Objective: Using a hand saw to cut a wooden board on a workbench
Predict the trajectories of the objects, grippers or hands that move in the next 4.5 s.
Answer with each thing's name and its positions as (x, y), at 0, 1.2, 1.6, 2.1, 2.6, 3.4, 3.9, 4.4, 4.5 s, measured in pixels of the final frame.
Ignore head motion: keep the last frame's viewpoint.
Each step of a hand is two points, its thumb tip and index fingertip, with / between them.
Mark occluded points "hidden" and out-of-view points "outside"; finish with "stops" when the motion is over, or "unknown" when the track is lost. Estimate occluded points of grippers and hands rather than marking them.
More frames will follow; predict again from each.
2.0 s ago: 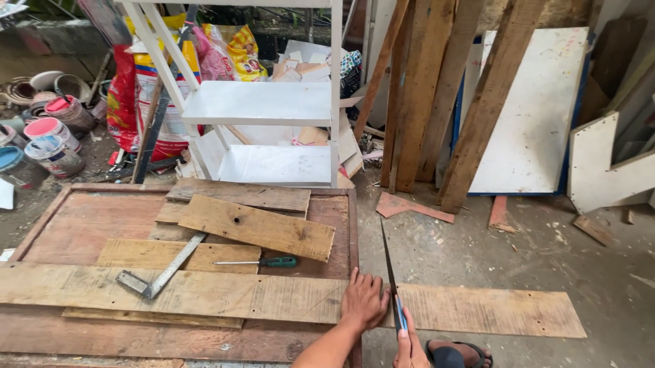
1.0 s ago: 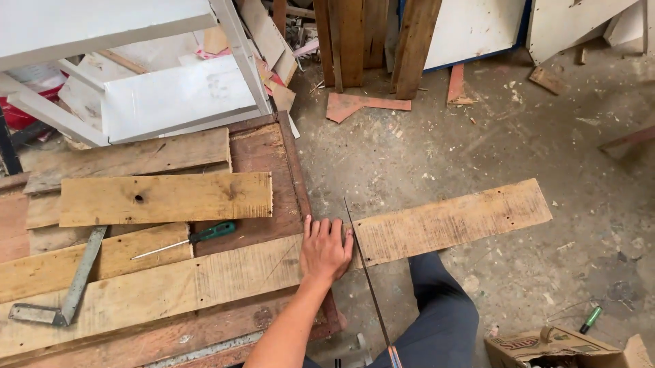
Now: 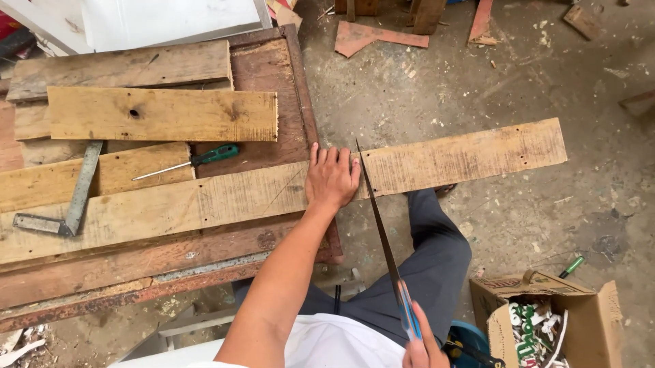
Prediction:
hand saw with blue handle: hidden (360, 149) (376, 222) (364, 156) (383, 238) (363, 151) (359, 148) (382, 227) (370, 180)
long pale wooden board: (281, 190) (280, 191) (279, 190) (282, 190) (280, 189) (280, 188) (277, 178) stops
left hand: (357, 160)/(347, 155) (359, 164)/(346, 161) (357, 160)/(346, 156) (357, 162)/(346, 155) (357, 161)/(347, 155) (358, 161)/(345, 158) (353, 148)/(340, 147) (352, 143)/(343, 142) (352, 144)/(341, 140)

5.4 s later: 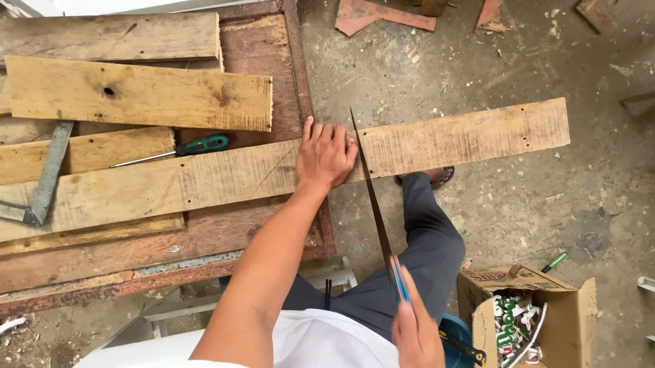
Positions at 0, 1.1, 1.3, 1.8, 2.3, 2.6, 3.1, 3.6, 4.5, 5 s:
hand saw with blue handle: (380, 225) (361, 145) (359, 131) (379, 231) (360, 134) (378, 222) (355, 124) (356, 132) (356, 128) (379, 220)
right hand: (399, 304)/(398, 271) (381, 233)/(381, 206) (377, 212)/(377, 188) (402, 310)/(404, 281) (374, 220)/(379, 192) (399, 301)/(400, 271) (373, 181)/(370, 157) (384, 194)/(381, 164) (377, 188)/(376, 158) (403, 312)/(405, 280)

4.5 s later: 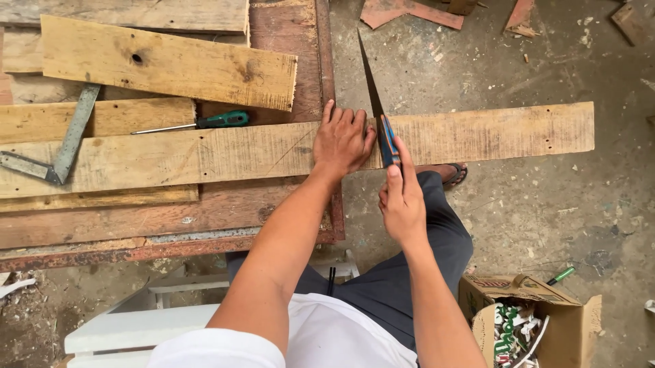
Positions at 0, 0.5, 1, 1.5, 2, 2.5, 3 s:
hand saw with blue handle: (378, 110) (390, 208) (380, 123) (378, 106) (391, 226) (380, 131) (364, 111)
right hand: (394, 172)/(395, 143) (408, 300)/(411, 270) (400, 198)/(399, 171) (389, 179)/(393, 152) (400, 298)/(408, 273) (397, 207)/(404, 177) (359, 157)/(382, 127)

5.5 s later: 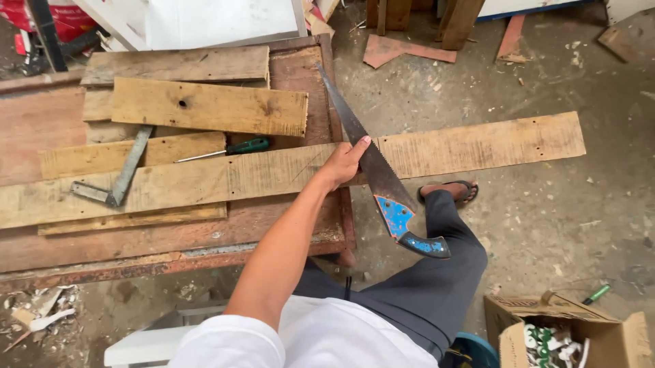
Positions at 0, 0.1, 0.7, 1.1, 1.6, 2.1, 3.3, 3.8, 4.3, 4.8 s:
hand saw with blue handle: (377, 172) (378, 171) (429, 181) (392, 178) (387, 182) (405, 233) (387, 185) (375, 125) (389, 200) (377, 134)
left hand: (363, 141)/(367, 161) (371, 140)/(356, 158) (370, 194)/(360, 134) (365, 180)/(354, 124) (377, 177)/(359, 122) (376, 177)/(360, 122) (365, 172)/(359, 126) (373, 174)/(359, 124) (373, 175)/(359, 123) (365, 172)/(359, 126)
right hand: (536, 312)/(561, 253) (507, 296)/(528, 244) (427, 252)/(442, 226) (407, 246)/(410, 219) (404, 243)/(405, 217) (435, 315)/(437, 284) (409, 250)/(405, 228) (390, 197)/(394, 177) (407, 269)/(410, 247) (391, 204)/(393, 184)

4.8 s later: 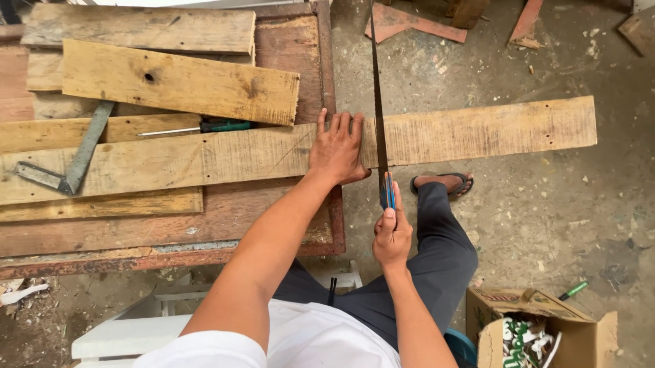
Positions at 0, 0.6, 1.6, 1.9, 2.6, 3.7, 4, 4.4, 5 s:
hand saw with blue handle: (380, 128) (380, 139) (390, 217) (379, 126) (391, 177) (380, 118) (399, 228) (384, 133) (389, 187)
left hand: (363, 169)/(359, 117) (363, 171)/(360, 116) (373, 171)/(361, 111) (364, 170)/(361, 115) (366, 173)/(360, 117) (368, 173)/(361, 116) (369, 174)/(361, 117) (378, 171)/(361, 111) (372, 170)/(361, 112)
right hand: (389, 210)/(394, 185) (391, 225)/(396, 199) (405, 296)/(410, 269) (390, 186)/(394, 161) (416, 256)/(413, 219) (394, 169)/(389, 142) (423, 321)/(419, 277) (398, 199)/(395, 168) (402, 260)/(400, 228)

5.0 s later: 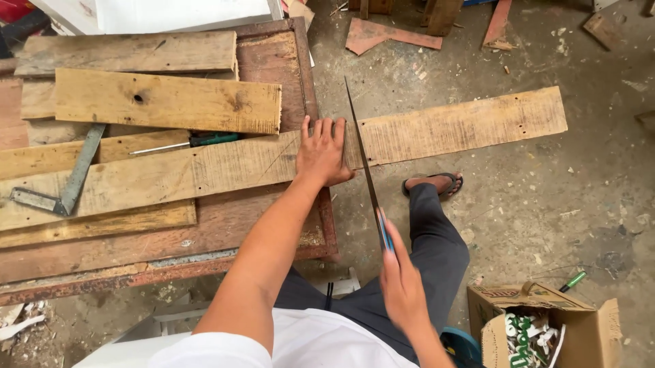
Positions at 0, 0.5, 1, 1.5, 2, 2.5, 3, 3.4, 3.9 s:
hand saw with blue handle: (370, 184) (360, 142) (357, 122) (356, 119) (354, 117) (367, 175) (380, 222) (359, 136) (361, 138)
right hand: (387, 253)/(384, 223) (377, 209)/(373, 183) (376, 161)/(373, 133) unknown

